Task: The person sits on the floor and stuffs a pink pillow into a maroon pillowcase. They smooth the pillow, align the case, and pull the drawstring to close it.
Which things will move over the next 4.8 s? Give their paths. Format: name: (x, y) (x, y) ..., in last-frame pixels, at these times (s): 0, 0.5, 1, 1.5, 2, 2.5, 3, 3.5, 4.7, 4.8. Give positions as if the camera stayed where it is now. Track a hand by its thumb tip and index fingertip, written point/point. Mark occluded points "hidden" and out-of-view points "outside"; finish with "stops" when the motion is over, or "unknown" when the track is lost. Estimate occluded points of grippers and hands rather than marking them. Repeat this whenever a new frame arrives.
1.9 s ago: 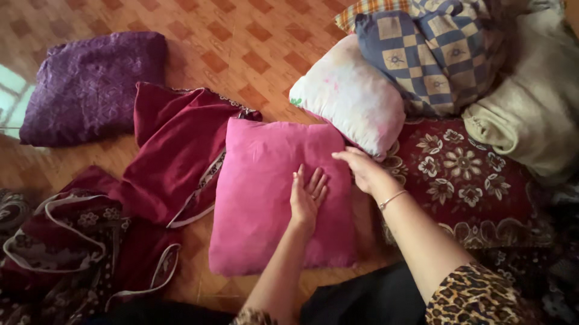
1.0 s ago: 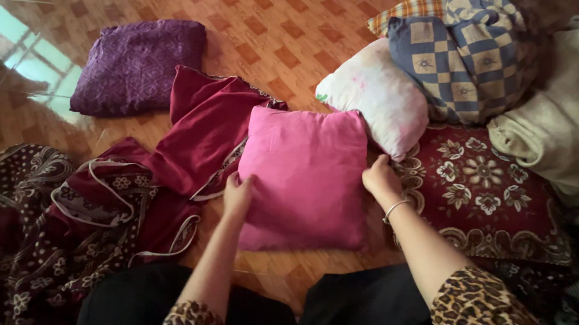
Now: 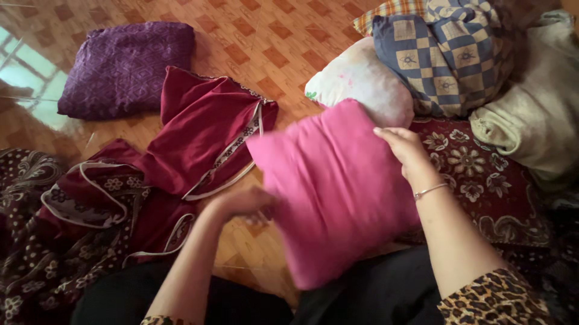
pink pillow: (335, 190) (337, 190) (348, 190) (348, 190) (348, 190) (348, 190) (348, 190) (348, 190) (337, 190) (339, 191)
maroon satin pillowcase: (206, 129) (206, 129) (211, 122) (210, 122) (206, 133) (219, 137) (254, 105) (291, 150) (243, 108) (245, 109)
left hand: (276, 201)/(273, 214) (240, 175)/(235, 165) (210, 185)/(195, 171) (188, 169)/(188, 167) (233, 172)/(240, 174) (220, 181)/(221, 183) (172, 172)/(158, 158) (204, 165)/(214, 161) (218, 171)/(202, 172) (217, 169)/(204, 169)
right hand: (376, 130)/(380, 133) (328, 145)/(334, 129) (295, 169)/(299, 148) (292, 166)/(297, 150) (279, 159)/(300, 142) (304, 128)/(306, 113) (320, 59)/(317, 51) (383, 157)/(373, 155) (333, 122)/(341, 103) (347, 134)/(352, 112)

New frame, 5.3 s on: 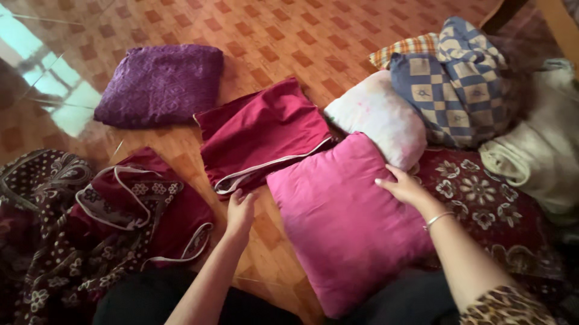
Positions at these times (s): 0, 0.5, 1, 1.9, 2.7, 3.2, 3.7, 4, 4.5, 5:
pink pillow: (351, 219) (348, 220) (344, 219) (347, 228) (304, 226) (303, 215) (299, 215) (276, 207) (274, 218) (280, 226)
left hand: (254, 192)/(240, 188) (295, 206)/(278, 202) (294, 210)/(275, 200) (279, 213)/(265, 217) (229, 180)/(221, 176) (236, 174)/(230, 166) (235, 184)/(231, 182) (231, 174)/(227, 182) (224, 176)/(222, 180) (229, 179)/(222, 182)
right hand: (377, 182)/(388, 166) (371, 176)/(384, 166) (365, 172)/(382, 160) (355, 177)/(374, 160) (297, 173)/(313, 156) (309, 162)/(320, 148) (307, 169)/(313, 159) (291, 167)/(291, 155) (258, 175)/(265, 164) (271, 168)/(278, 161)

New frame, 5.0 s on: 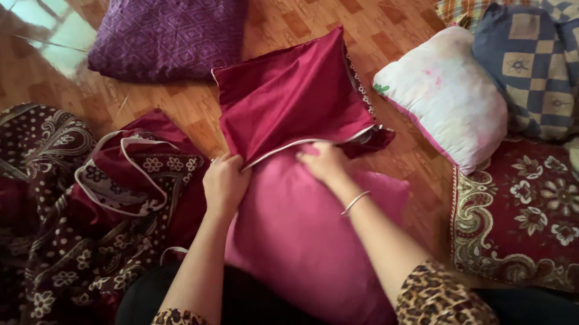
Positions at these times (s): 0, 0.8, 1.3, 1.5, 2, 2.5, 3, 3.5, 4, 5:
pink pillow: (309, 230) (362, 218) (368, 219) (370, 218) (373, 217) (362, 217) (354, 213) (355, 207) (349, 221) (351, 229)
maroon satin pillowcase: (291, 99) (302, 99) (302, 100) (303, 99) (295, 110) (294, 101) (294, 101) (286, 101) (318, 107) (324, 111)
left hand: (248, 167)/(240, 169) (268, 171)/(260, 178) (266, 165)/(261, 176) (275, 170)/(269, 177) (295, 200)/(287, 202) (319, 178)/(312, 168) (361, 160)/(330, 135) (366, 166)/(341, 137) (359, 166)/(331, 148) (276, 173)/(271, 150)
right hand: (299, 154)/(307, 145) (317, 188)/(334, 175) (304, 191)/(309, 183) (307, 190)/(308, 188) (307, 198)/(309, 184) (375, 182)/(378, 159) (370, 159)/(379, 142) (382, 127)/(386, 119) (415, 176)/(415, 171) (380, 194)/(391, 159)

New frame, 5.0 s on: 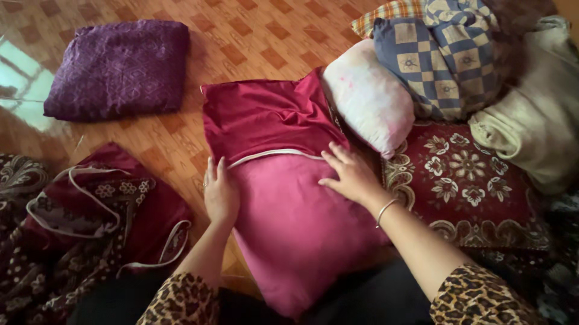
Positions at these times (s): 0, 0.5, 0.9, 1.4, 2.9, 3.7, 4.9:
pink pillow: (300, 217) (300, 219) (312, 227) (311, 220) (306, 219) (319, 210) (318, 212)
maroon satin pillowcase: (267, 119) (269, 122) (261, 130) (263, 128) (267, 125) (257, 126) (254, 138)
left hand: (228, 177)/(221, 157) (223, 187)/(220, 188) (238, 208)/(233, 205) (234, 198)/(228, 196) (225, 191)/(219, 190) (256, 208)/(255, 213) (301, 185)/(293, 167)
right hand: (321, 182)/(325, 151) (320, 183)/(325, 153) (282, 200)/(294, 175) (257, 229)/(254, 199) (246, 218)/(249, 180) (265, 177)/(271, 162) (346, 165)/(355, 137)

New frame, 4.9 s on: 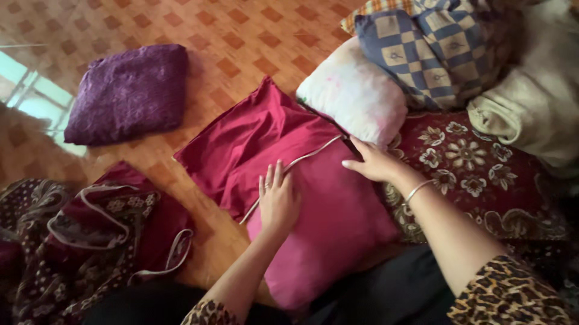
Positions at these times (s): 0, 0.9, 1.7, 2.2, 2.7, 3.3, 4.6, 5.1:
pink pillow: (318, 212) (323, 208) (297, 194) (296, 201) (298, 199) (301, 197) (309, 209) (304, 209)
maroon satin pillowcase: (256, 144) (260, 144) (274, 127) (265, 129) (263, 140) (270, 135) (286, 142) (280, 140)
left hand: (298, 186)/(289, 170) (353, 207)/(322, 169) (306, 175)/(285, 161) (241, 174)/(238, 172) (243, 202)/(239, 195) (234, 194)/(223, 184) (241, 204)/(238, 208) (239, 207)/(230, 196)
right hand: (344, 163)/(354, 134) (338, 148)/(336, 133) (342, 163)/(338, 142) (321, 175)/(320, 141) (331, 160)/(332, 140) (347, 146)/(344, 134) (361, 161)/(360, 144) (273, 225)/(270, 205)

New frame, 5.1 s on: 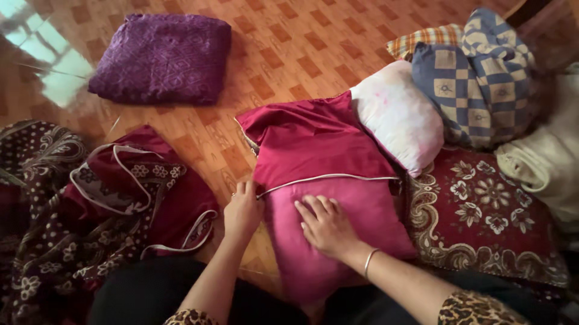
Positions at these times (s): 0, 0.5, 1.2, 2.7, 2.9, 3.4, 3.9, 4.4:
pink pillow: (335, 217) (338, 216) (337, 210) (320, 200) (306, 192) (308, 189) (304, 190) (290, 193)
maroon satin pillowcase: (315, 144) (315, 143) (302, 148) (297, 138) (297, 131) (295, 126) (297, 132) (310, 135)
left hand: (260, 202)/(253, 189) (270, 203)/(266, 199) (286, 216)/(275, 219) (329, 243)/(345, 209) (312, 231)/(329, 193) (346, 209)/(342, 176) (349, 216)/(350, 185) (322, 190)/(326, 174)
right hand: (301, 227)/(300, 206) (283, 219)/(285, 197) (347, 205)/(348, 179) (364, 175)/(363, 167) (357, 177)/(356, 166) (361, 177)/(358, 157) (360, 178)/(358, 175) (358, 200)/(358, 194)

